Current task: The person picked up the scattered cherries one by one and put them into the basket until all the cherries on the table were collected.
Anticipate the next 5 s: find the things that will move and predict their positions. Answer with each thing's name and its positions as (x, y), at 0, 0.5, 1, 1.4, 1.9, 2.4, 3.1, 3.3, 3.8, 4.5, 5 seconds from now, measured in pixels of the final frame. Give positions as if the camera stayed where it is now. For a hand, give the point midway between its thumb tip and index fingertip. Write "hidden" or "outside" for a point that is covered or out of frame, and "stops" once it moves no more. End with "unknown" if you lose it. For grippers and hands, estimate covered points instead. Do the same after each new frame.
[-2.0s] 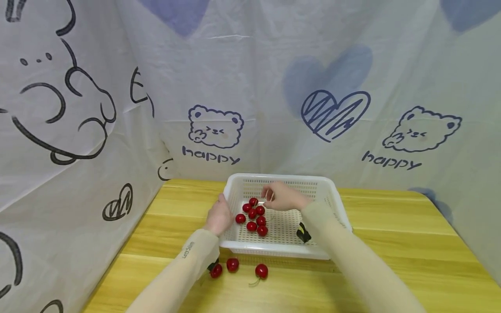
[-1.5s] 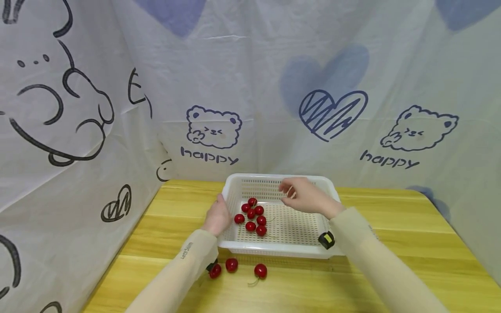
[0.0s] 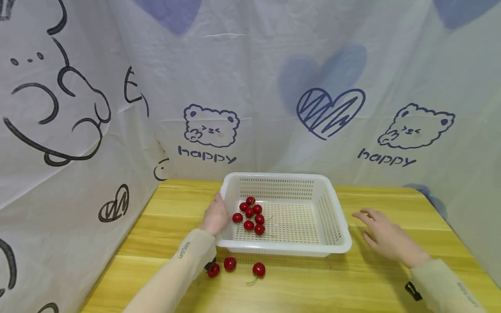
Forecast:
white plastic basket: (283, 214) (281, 214) (281, 213) (281, 214) (281, 214) (281, 214) (280, 213) (280, 214) (288, 215) (303, 218) (307, 220)
red cherry: hidden (349, 234) (349, 234) (352, 234) (352, 240) (353, 241) (368, 243) (372, 238) (375, 220) (341, 192) (313, 182)
left hand: (222, 201) (220, 200) (220, 200) (220, 201) (220, 200) (220, 200) (220, 200) (220, 200) (226, 202) (239, 202) (242, 204)
right hand: (350, 220) (347, 230) (343, 237) (344, 240) (340, 237) (341, 240) (355, 242) (357, 236) (357, 217) (326, 192) (301, 181)

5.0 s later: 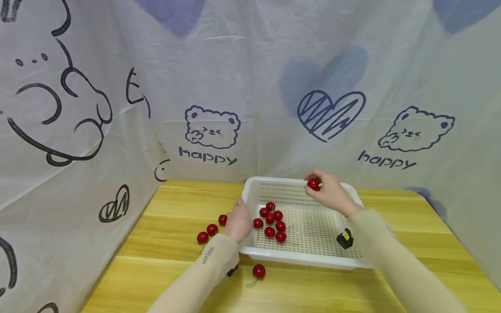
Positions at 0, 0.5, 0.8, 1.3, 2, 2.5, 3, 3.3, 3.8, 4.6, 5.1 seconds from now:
red cherry: (313, 184) (296, 191) (286, 197) (279, 202) stops
left hand: (242, 205) (241, 204) (241, 204) (242, 204) (242, 205) (242, 206) (242, 206) (242, 206) (234, 193) (209, 225) (212, 230)
right hand: (301, 183) (286, 191) (277, 198) (273, 203) (275, 202) (277, 203) (280, 199) (282, 188) (297, 193) (310, 244) (314, 259)

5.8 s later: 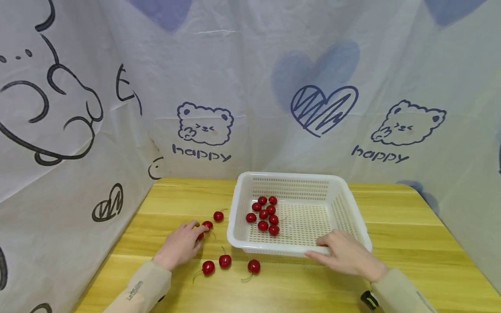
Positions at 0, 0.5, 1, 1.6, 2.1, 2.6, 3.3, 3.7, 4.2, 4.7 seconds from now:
red cherry: (200, 236) (200, 238) (197, 241) hidden hidden (198, 232) (206, 205) (219, 190) (243, 186) (273, 191)
left hand: (207, 231) (205, 236) (201, 243) (201, 241) (202, 239) (202, 233) (210, 207) (224, 193) (251, 185) (277, 191)

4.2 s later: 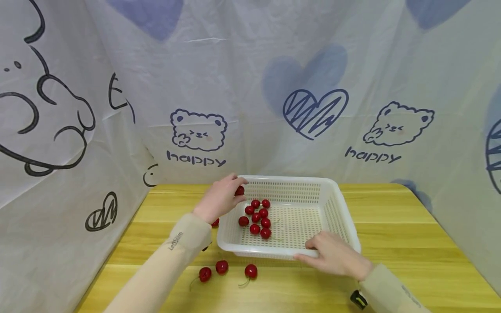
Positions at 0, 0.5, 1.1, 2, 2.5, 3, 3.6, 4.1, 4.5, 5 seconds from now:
red cherry: (239, 190) (268, 194) (284, 203) (286, 217) (282, 220) (281, 221) (279, 226) stops
left hand: (246, 189) (272, 195) (286, 201) (285, 214) (279, 218) (277, 219) (279, 212) (268, 193) (250, 187) (230, 185)

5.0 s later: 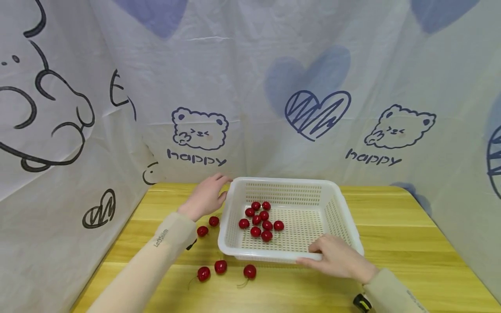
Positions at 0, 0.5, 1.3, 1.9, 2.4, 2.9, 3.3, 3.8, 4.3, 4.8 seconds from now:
red cherry: (202, 231) (202, 231) (203, 231) (202, 231) (203, 232) (203, 233) (200, 235) (196, 235) (194, 228) (199, 208)
left hand: (230, 185) (214, 202) (210, 225) (208, 230) (208, 231) (209, 232) (205, 235) (202, 235) (199, 227) (205, 209)
right hand: (305, 256) (308, 257) (305, 260) (303, 261) (300, 264) (306, 263) (308, 262) (320, 226) (345, 207) (336, 214)

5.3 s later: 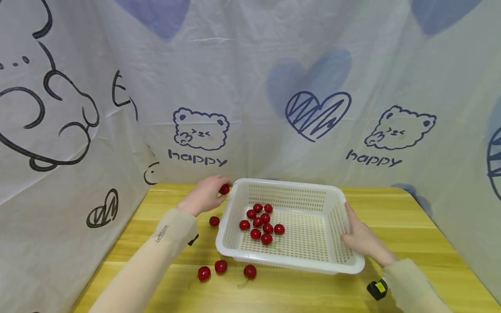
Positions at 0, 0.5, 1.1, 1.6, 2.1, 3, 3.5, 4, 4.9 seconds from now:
red cherry: (224, 189) (252, 185) (274, 195) (284, 208) (286, 220) (287, 227) (286, 228) (282, 230) (282, 230)
left hand: (230, 190) (255, 187) (276, 195) (285, 207) (286, 219) (285, 227) (284, 227) (280, 220) (264, 202)

